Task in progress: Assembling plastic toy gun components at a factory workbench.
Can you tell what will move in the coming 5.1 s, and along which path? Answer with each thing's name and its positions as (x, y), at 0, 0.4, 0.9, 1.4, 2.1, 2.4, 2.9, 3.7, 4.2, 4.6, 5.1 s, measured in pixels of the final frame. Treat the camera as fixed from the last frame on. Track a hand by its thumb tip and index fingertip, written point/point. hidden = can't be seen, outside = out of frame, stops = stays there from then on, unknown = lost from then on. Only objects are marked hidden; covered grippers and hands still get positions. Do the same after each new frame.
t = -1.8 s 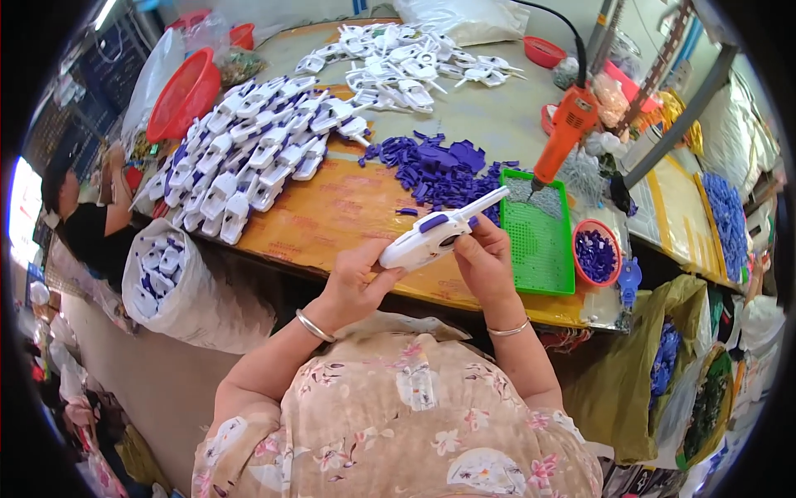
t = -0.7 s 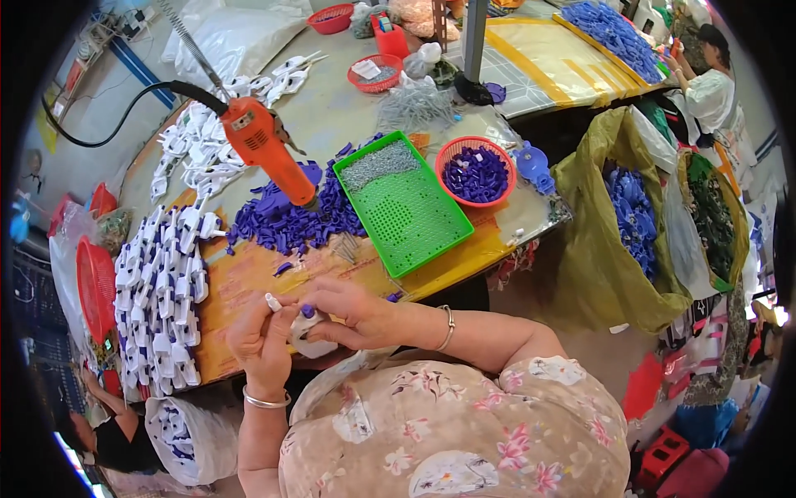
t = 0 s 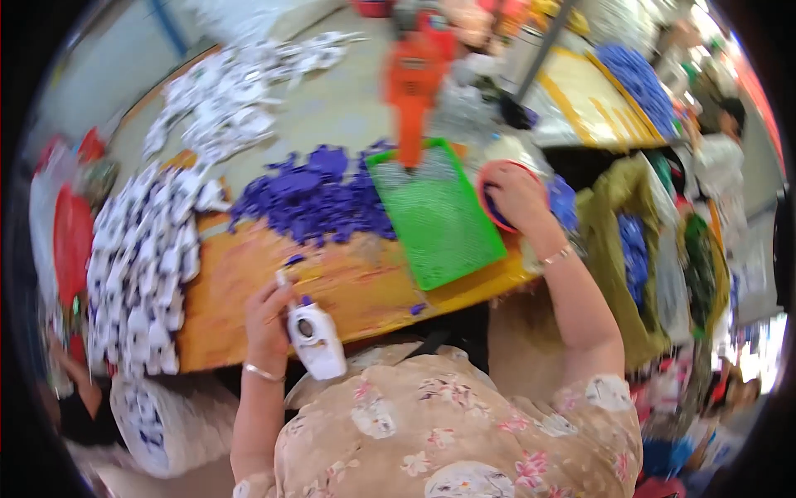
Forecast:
white toy walkie-talkie body with purple buttons: (316, 341) (329, 343) (328, 341) (331, 347) (352, 349) (349, 353) (333, 347) (305, 273) (304, 277) (306, 289) (321, 299)
small purple antenna cap: hidden hidden (354, 278) (325, 282) (343, 294) (344, 293) (321, 279) (274, 212) (267, 206) (251, 229) (300, 230)
left hand: (289, 287)/(294, 278) (299, 282)/(307, 287) (323, 288)/(329, 292) (335, 305)/(340, 305) (353, 307)/(359, 306) (357, 304)/(361, 301) (331, 293)/(333, 290) (309, 302)/(319, 292) (304, 309)/(320, 297) (316, 319)/(321, 296) (317, 328)/(303, 289)
right hand: (493, 188)/(489, 181) (505, 191)/(510, 192) (367, 275)/(356, 271) (334, 277)/(327, 277) (350, 294)/(357, 294) (346, 289)/(352, 290) (338, 285)/(326, 268) (328, 286)/(324, 287) (319, 318)/(330, 316) (313, 301)/(320, 255) (327, 293)/(321, 275)

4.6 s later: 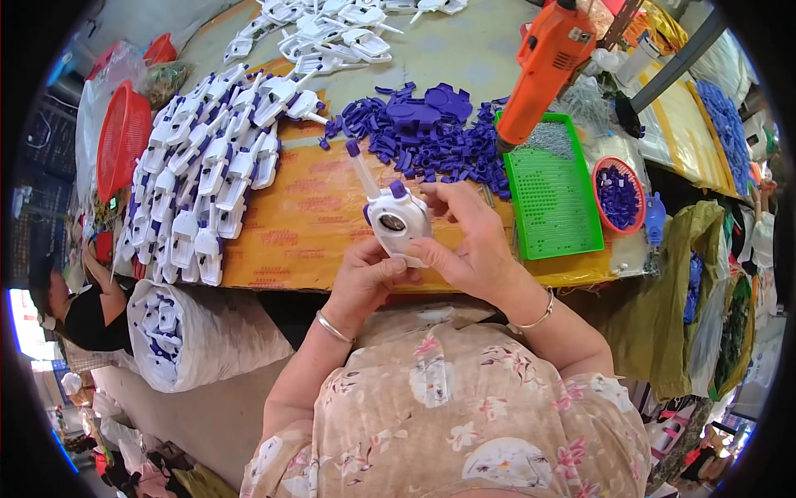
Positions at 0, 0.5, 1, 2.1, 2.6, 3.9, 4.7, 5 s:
white toy walkie-talkie body with purple buttons: (400, 227) (416, 241) (424, 244) (421, 268) (384, 267) (386, 231) (379, 234) (369, 251)
small purple antenna cap: (352, 148) (410, 162) (441, 149) (380, 194) (324, 208) (331, 221) (291, 239) (278, 258)
purple plastic cover plate: (410, 115) (410, 115) (410, 115) (410, 115) (402, 113) (404, 239) (379, 245) (373, 262)
left hand: (400, 262)/(409, 239) (400, 271)/(393, 226) (415, 291)/(408, 264) (388, 265)/(400, 249) (342, 225)/(351, 226) (357, 223)/(356, 219) (376, 257)/(361, 213) (371, 285)/(360, 230)
right hand: (413, 241)/(431, 193) (429, 236)/(426, 214) (448, 223)/(428, 209) (423, 256)/(411, 242) (402, 141)/(402, 105) (403, 263)/(403, 210) (403, 266)/(398, 222) (402, 276)/(394, 239)

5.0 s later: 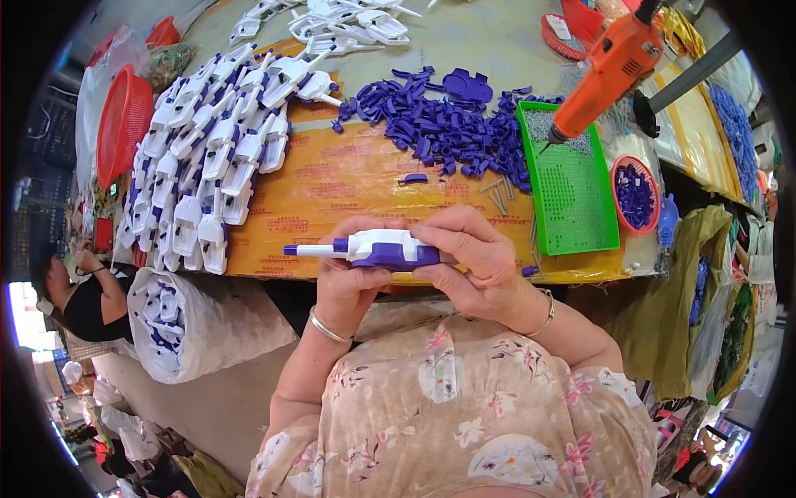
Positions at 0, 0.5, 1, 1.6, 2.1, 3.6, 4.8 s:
white toy walkie-talkie body with purple buttons: (388, 244) (418, 214) (428, 229) (435, 224) (173, 100) hidden hidden
small purple antenna cap: (290, 250) (412, 148) (458, 154) (449, 147) (173, 52) hidden hidden
purple plastic cover plate: (393, 256) (417, 234) (424, 242) (429, 236) (170, 99) hidden hidden
left hand: (389, 279)/(378, 221) (424, 255)/(386, 185) (421, 268)/(412, 244) (423, 259)/(427, 241) (177, 116)/(169, 126) (340, 26)/(342, 15) outside
right hand: (422, 270)/(417, 233) (435, 223)/(433, 197) (442, 233)/(434, 202) (444, 216)/(439, 202) (425, 239)/(424, 236) (407, 272)/(412, 263) (406, 267)/(411, 260)

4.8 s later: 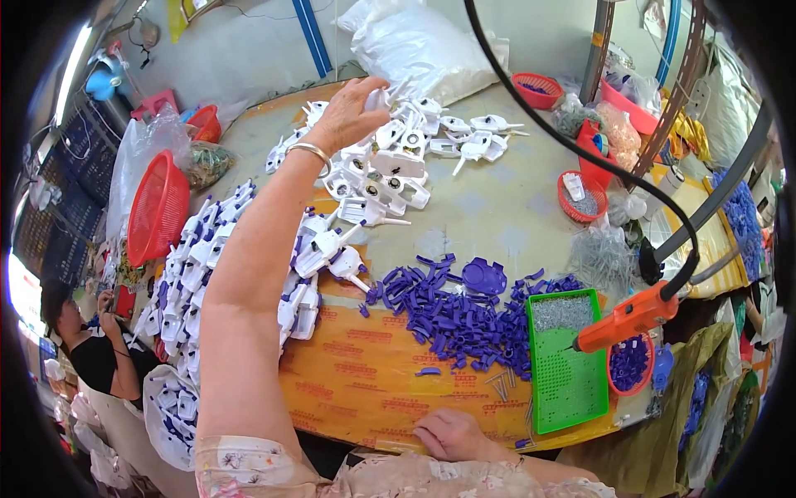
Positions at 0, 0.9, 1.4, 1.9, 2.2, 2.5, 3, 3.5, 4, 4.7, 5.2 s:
white plastic toy casing: hidden (424, 133) (434, 173) (420, 144) (425, 135) (385, 117) (348, 180) (338, 183) (349, 199) (349, 199) hidden
white back shell with antenna: hidden hidden (461, 215) (420, 243) (420, 243) (420, 243) (420, 243) (420, 243) (420, 243) (406, 231) (426, 286)
white front shell with speaker: hidden hidden (494, 219) (494, 219) (494, 219) (494, 219) (494, 219) (494, 219) (494, 219) (450, 228) (488, 284)
small green circuit board with wires: hidden hidden (475, 196) (453, 182) (456, 200) (445, 233) (445, 233) (445, 233) (444, 218) (442, 196) (513, 293)
left hand: (383, 114)/(385, 86) (422, 138)/(433, 111) (428, 167)/(432, 157) (406, 132)/(407, 124) (409, 131)/(414, 119) (380, 112)/(384, 96) (345, 164)/(343, 163) (328, 167)/(334, 157) (413, 206)/(405, 206) (417, 183)/(419, 184) (427, 230)/(434, 205)

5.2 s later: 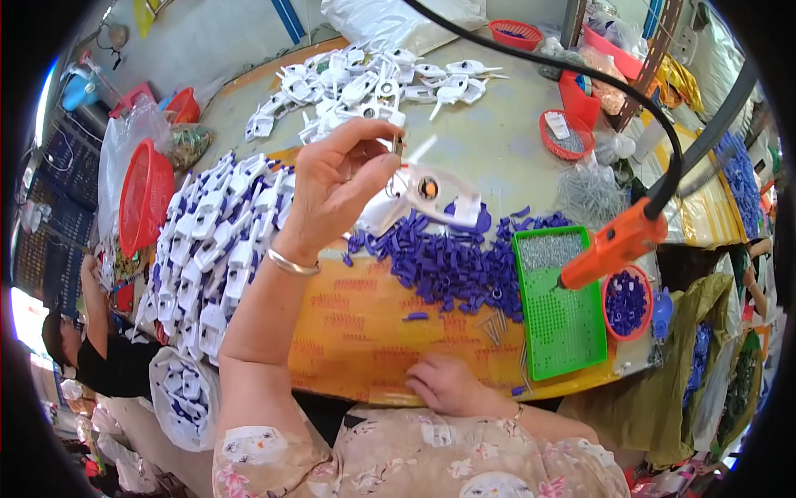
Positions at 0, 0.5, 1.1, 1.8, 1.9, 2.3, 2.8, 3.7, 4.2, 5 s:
white back shell with antenna: (382, 212) (399, 376) (398, 374) (416, 373) (413, 368) (389, 350) (399, 370) (398, 339) (408, 350) (422, 357)
white front shell with speaker: (442, 197) (424, 370) (423, 353) (497, 351) (498, 351) (473, 363) (466, 395) stops
small green circuit board with wires: (397, 144) (377, 364) (367, 376) (426, 361) (422, 357) (402, 349) (418, 367) (450, 371) (450, 380) (446, 367)
left hand: (391, 161)/(398, 136) (378, 323)/(391, 303) (375, 348)/(380, 325) (408, 380)/(415, 342) (408, 381)/(409, 345) (398, 363)/(377, 342) (399, 373)/(399, 356) (396, 336)/(396, 310) (418, 343)/(415, 317) (438, 358)/(437, 341)
right hand: (411, 385)/(414, 379) (450, 413)/(446, 402) (463, 334)/(469, 323) (534, 345)/(545, 347) (535, 346)/(546, 349) (516, 351)/(526, 355) (441, 342)/(445, 328) (463, 333)/(464, 324) (461, 360)/(456, 337) (450, 345)/(451, 338)

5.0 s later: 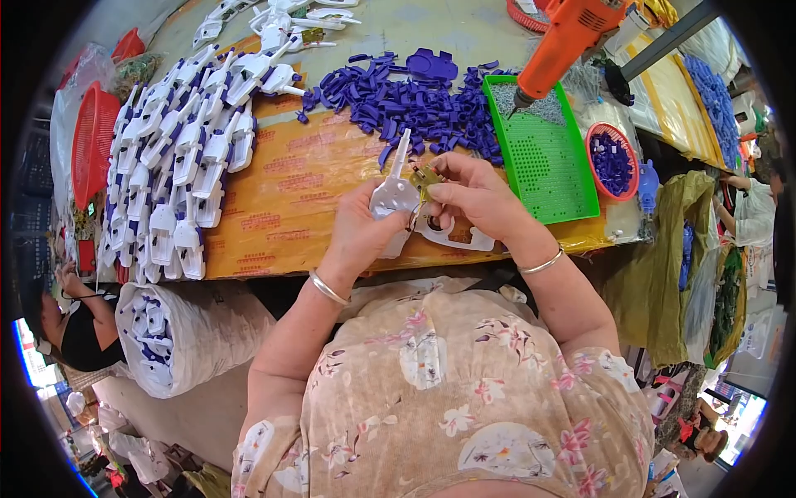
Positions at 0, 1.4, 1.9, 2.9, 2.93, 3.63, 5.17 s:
white back shell with antenna: (393, 209) (396, 213) (407, 227) (400, 230) (400, 231) (402, 236) (405, 244)
small green circuit board with wires: (425, 182) (412, 196) (409, 200) (402, 206) (403, 207) (400, 205) (399, 215)
left hand: (411, 213)/(409, 194) (396, 222)/(404, 185) (402, 221)/(415, 194) (388, 221)/(410, 195) (389, 221)/(409, 194) (388, 223)/(407, 194) (387, 232)/(411, 206)
right hand: (425, 189)/(424, 186) (422, 185)/(413, 173) (419, 193)/(426, 184) (429, 210)/(434, 204) (428, 211)/(434, 205) (426, 212)/(431, 209) (423, 214)/(428, 209)

